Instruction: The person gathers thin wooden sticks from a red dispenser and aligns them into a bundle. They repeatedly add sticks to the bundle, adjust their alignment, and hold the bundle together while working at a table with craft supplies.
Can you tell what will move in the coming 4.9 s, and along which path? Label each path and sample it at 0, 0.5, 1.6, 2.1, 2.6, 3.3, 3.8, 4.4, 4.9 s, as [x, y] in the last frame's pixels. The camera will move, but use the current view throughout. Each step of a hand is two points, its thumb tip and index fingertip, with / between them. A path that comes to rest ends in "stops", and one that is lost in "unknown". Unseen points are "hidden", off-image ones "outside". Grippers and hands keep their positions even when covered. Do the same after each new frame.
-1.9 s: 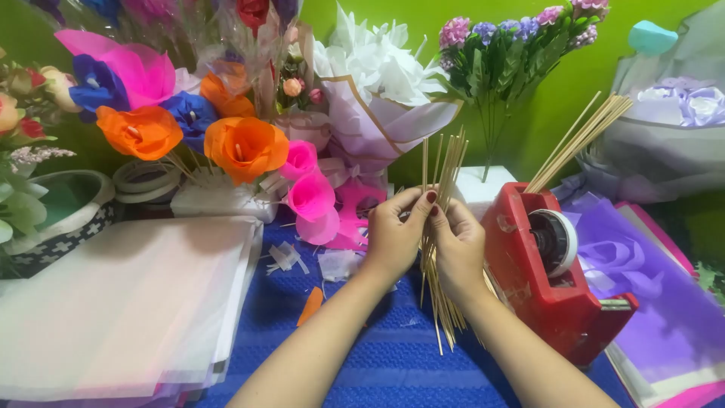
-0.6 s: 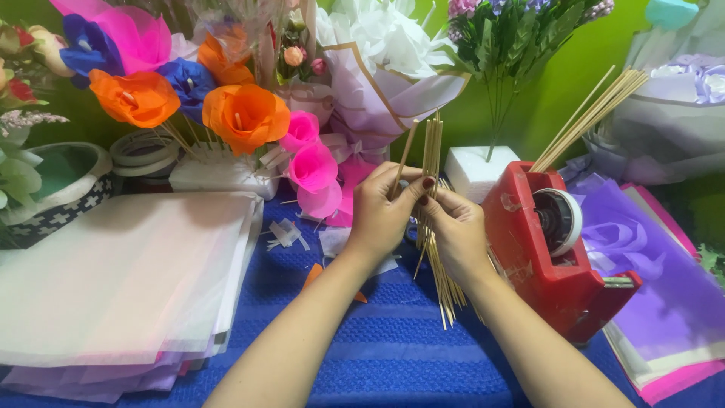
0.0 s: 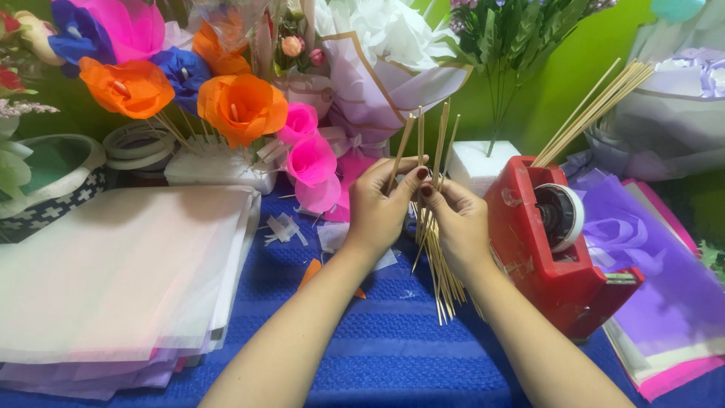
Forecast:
bundle of thin wooden sticks: [394, 173] [369, 161] [384, 177] [382, 177] [380, 178] [380, 177] [387, 176] [399, 180] [389, 170]
small bunch of wooden sticks: [434, 187] [441, 185] [429, 190] [427, 193] [425, 194] [422, 193] [425, 194] [437, 193] [556, 170]
left hand: [426, 165]/[426, 158] [378, 150]/[391, 157] [429, 167]/[419, 162] [427, 163]/[421, 160] [420, 160]/[416, 161] [416, 161]/[412, 161] [424, 164]/[420, 163] [435, 176]/[430, 169] [421, 169]/[425, 167]
right hand: [422, 182]/[418, 178] [432, 179]/[424, 186] [410, 182]/[406, 181] [411, 185]/[408, 179] [413, 186]/[408, 182] [424, 181]/[414, 179] [434, 184]/[419, 180] [441, 173]/[431, 178] [554, 156]/[557, 157]

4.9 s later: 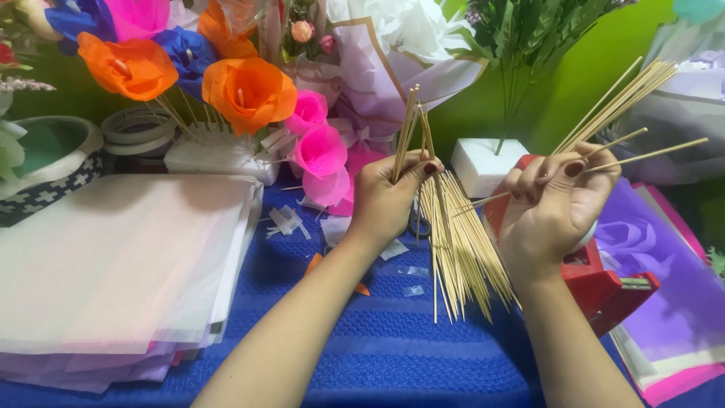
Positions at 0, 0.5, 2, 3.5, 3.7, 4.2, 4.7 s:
bundle of thin wooden sticks: [400, 164] [364, 162] [440, 200] [417, 182] [419, 184] [401, 162] [380, 172]
small bunch of wooden sticks: [578, 170] [504, 181] [505, 151] [461, 181] [449, 171] hidden hidden
left hand: [433, 165]/[437, 162] [415, 140]/[420, 139] [467, 201]/[465, 224] [443, 171]/[442, 173] [449, 175]/[446, 168] [409, 153]/[420, 170] [391, 163]/[402, 177]
right hand: [577, 156]/[579, 156] [486, 164]/[463, 161] [486, 167]/[505, 138] [452, 180]/[453, 171] [443, 185]/[438, 182] [444, 215]/[454, 220] [434, 221]/[449, 226]

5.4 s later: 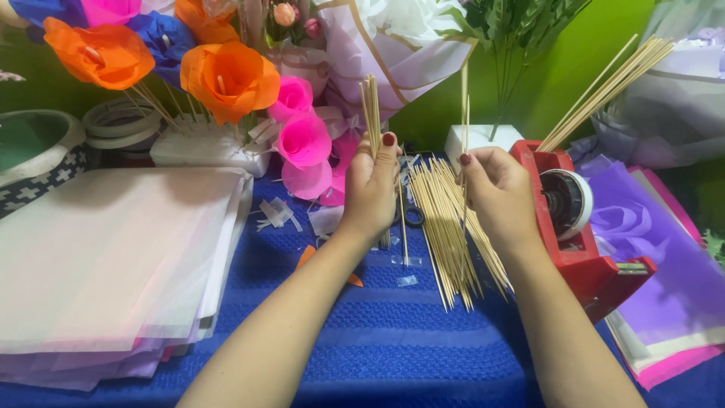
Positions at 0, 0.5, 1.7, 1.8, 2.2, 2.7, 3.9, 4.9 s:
bundle of thin wooden sticks: [376, 150] [389, 158] [395, 153] [398, 156] [398, 160] [384, 151] [382, 158] [409, 159]
thin wooden stick: [464, 153] [446, 149] [522, 135] [517, 137] [443, 160] hidden hidden hidden
left hand: [388, 135]/[399, 156] [414, 141]/[420, 153] [409, 148]/[415, 147] [415, 150]/[419, 150] [418, 145]/[420, 143] [391, 134]/[410, 150] [403, 134]/[421, 172] [423, 146]/[434, 181]
right hand: [466, 156]/[459, 158] [443, 171]/[442, 167] [486, 147]/[487, 126] [487, 147]/[474, 143] [420, 183]/[417, 197] [425, 199]/[424, 210] [460, 157]/[453, 170] [428, 232]/[446, 229]

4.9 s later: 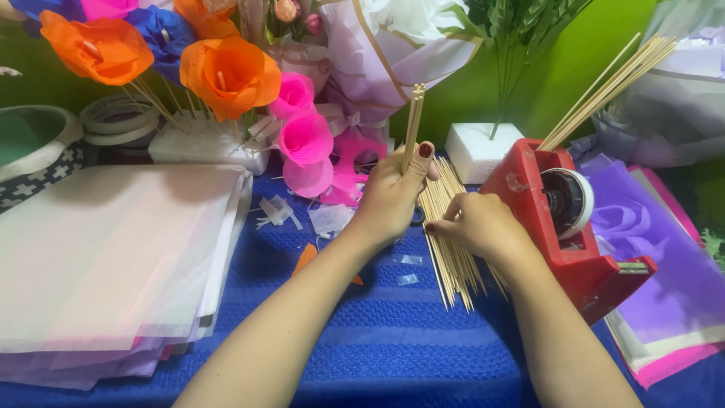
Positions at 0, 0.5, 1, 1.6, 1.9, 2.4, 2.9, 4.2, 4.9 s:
small bunch of wooden sticks: hidden [453, 185] [458, 159] [437, 159] [433, 157] [461, 155] [476, 149] [439, 164] [478, 143]
left hand: [424, 143]/[434, 179] [426, 149]/[429, 182] [435, 152]/[438, 179] [434, 150]/[434, 152] [427, 149]/[430, 157] [419, 151]/[422, 152] [416, 161]/[424, 152] [434, 152]/[435, 147] [429, 148]/[433, 150]
right hand: [428, 230]/[446, 227] [445, 191]/[449, 201] [457, 162]/[449, 171] [435, 175]/[430, 181] [435, 175]/[430, 185] [460, 157]/[448, 167] [473, 150]/[463, 152] [430, 175]/[427, 169] [471, 150]/[505, 111]

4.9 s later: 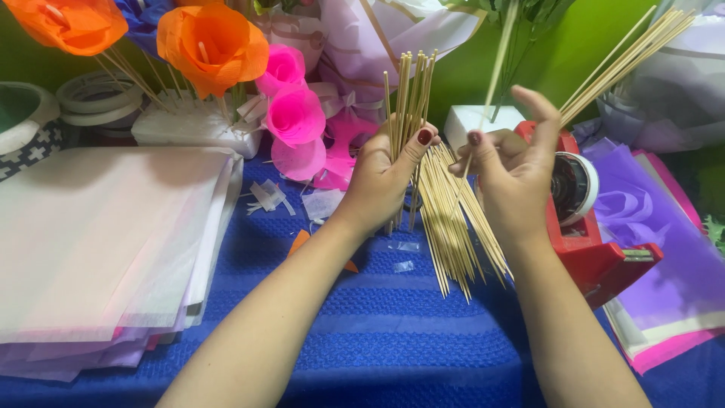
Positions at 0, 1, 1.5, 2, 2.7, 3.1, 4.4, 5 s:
bundle of thin wooden sticks: [403, 138] [403, 138] [404, 137] [396, 133] [384, 134] [377, 138] [398, 136] [408, 141]
small bunch of wooden sticks: [481, 125] [450, 145] hidden hidden hidden hidden hidden hidden
small bunch of wooden sticks: hidden hidden hidden hidden [459, 154] [484, 133] [487, 141] [449, 137]
left hand: [429, 130]/[434, 132] [439, 136]/[434, 131] [438, 135]/[436, 130] [410, 124]/[420, 145] [402, 115]/[404, 163] [401, 129]/[402, 168] [417, 123]/[428, 139] [446, 139]/[439, 131]
right hand: [474, 132]/[511, 90] [442, 155]/[432, 169] [432, 163]/[427, 181] [435, 208]/[443, 211] [457, 164]/[459, 165] [484, 128]/[473, 136] [484, 131]/[477, 130] [421, 168]/[420, 163]

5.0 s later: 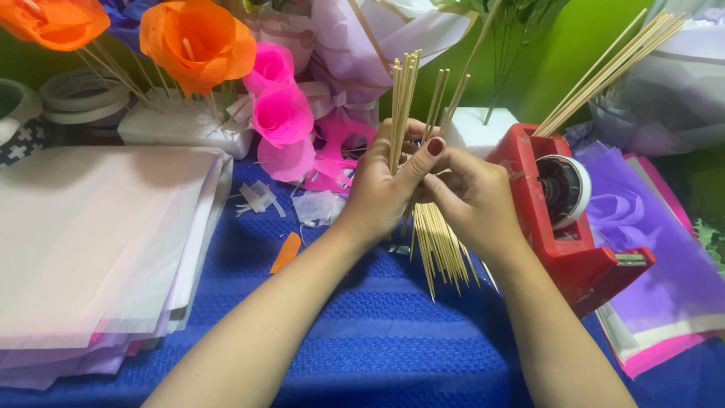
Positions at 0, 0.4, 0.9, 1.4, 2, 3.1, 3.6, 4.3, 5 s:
bundle of thin wooden sticks: [398, 142] [401, 138] [389, 136] [388, 136] [389, 135] [366, 128] [379, 129] [391, 138] [401, 154]
small bunch of wooden sticks: hidden hidden hidden hidden [460, 191] [422, 138] [413, 140] [421, 149] hidden
left hand: [436, 140]/[430, 132] [424, 130]/[430, 139] [396, 121]/[406, 145] [397, 122]/[407, 146] [402, 123]/[411, 150] [431, 117]/[416, 98] [431, 107]/[422, 112] [447, 130]/[447, 129] [453, 146]/[452, 142]
right hand: [411, 169]/[410, 164] [410, 196]/[406, 188] [412, 207]/[432, 211] [433, 210]/[439, 216] [450, 181]/[448, 197] [417, 163]/[407, 168] [405, 167]/[398, 171] [405, 188]/[408, 187] [474, 106]/[489, 74]

